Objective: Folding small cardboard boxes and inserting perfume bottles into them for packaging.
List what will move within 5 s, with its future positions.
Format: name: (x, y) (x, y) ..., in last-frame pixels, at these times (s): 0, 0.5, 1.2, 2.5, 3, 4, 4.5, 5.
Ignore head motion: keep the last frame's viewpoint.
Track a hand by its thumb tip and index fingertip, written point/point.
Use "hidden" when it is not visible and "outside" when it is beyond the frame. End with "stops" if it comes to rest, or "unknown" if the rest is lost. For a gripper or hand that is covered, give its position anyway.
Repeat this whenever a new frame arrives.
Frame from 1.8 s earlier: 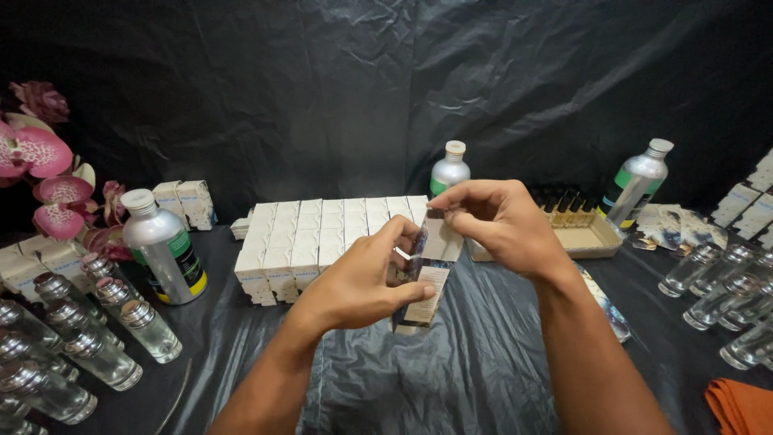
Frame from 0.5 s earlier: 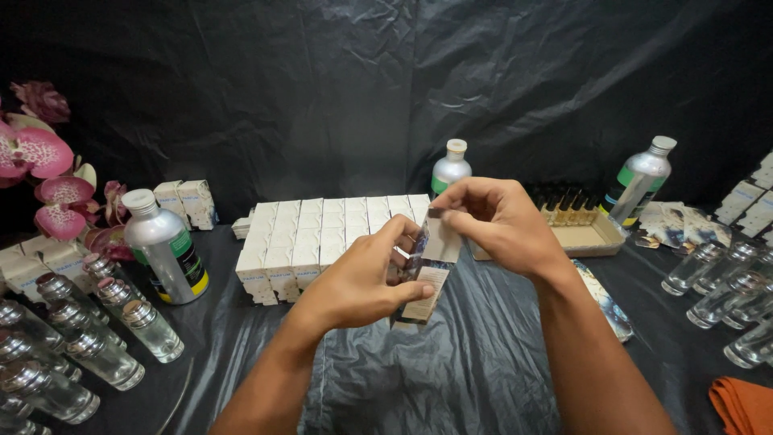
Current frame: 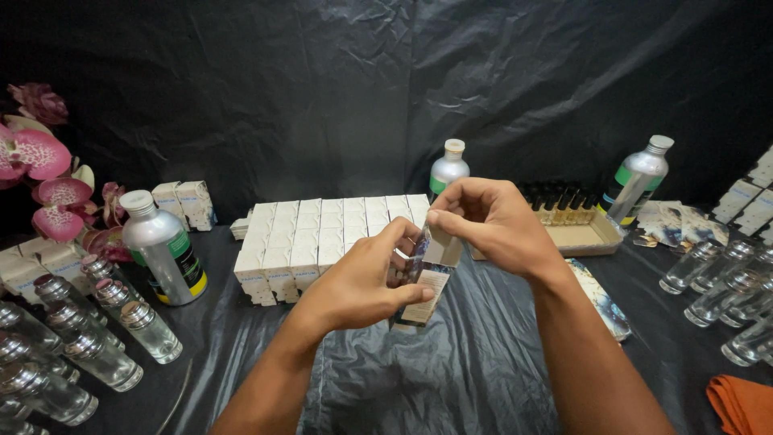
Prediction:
small printed cardboard perfume box: (425, 279) (426, 273) (419, 253) (410, 251) (409, 245) (502, 276) (506, 278) (477, 289)
small perfume bottle with black cap: hidden hidden hidden hidden hidden hidden (519, 220) (522, 184)
left hand: (427, 298)/(420, 249) (422, 293)/(420, 244) (425, 260)/(421, 204) (415, 238)/(405, 207) (407, 255)/(386, 197) (509, 290)/(495, 267) (512, 293)/(495, 267) (479, 303)/(473, 253)
right hand: (432, 220)/(425, 216) (441, 220)/(432, 203) (447, 215)/(431, 213) (431, 234)/(419, 201) (440, 255)/(432, 194) (529, 218)/(515, 203) (527, 223)/(519, 218) (539, 174)/(534, 167)

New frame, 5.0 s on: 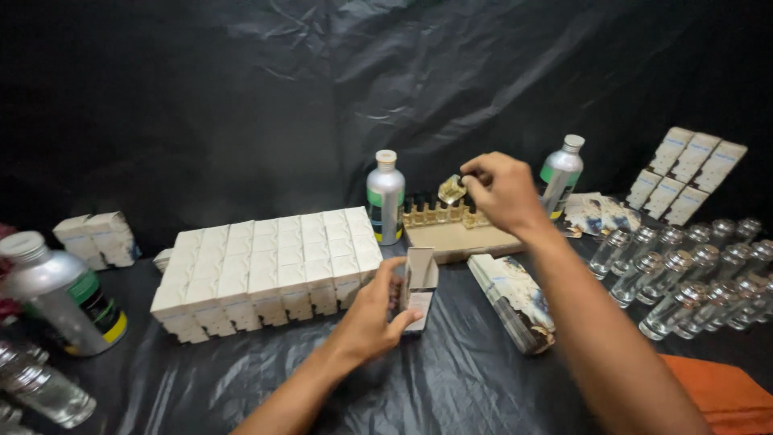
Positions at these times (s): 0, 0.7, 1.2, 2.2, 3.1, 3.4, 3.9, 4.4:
small printed cardboard perfume box: (417, 300) (337, 324) (335, 332) (328, 330) (324, 327) (331, 323) (334, 327) (250, 227)
small perfume bottle with black cap: (453, 190) (337, 293) hidden hidden hidden hidden hidden hidden
left hand: (419, 313)/(410, 264) (342, 334)/(323, 280) (341, 339)/(325, 284) (336, 336)/(327, 296) (329, 327)/(325, 308) (328, 332)/(328, 306) (343, 338)/(322, 292) (185, 226)/(195, 220)
right hand: (467, 179)/(462, 172) (351, 282)/(344, 276) (347, 306)/(329, 309) (343, 320)/(332, 305) (327, 312)/(335, 314) (342, 324)/(329, 314) (338, 333)/(333, 311) (256, 224)/(252, 192)

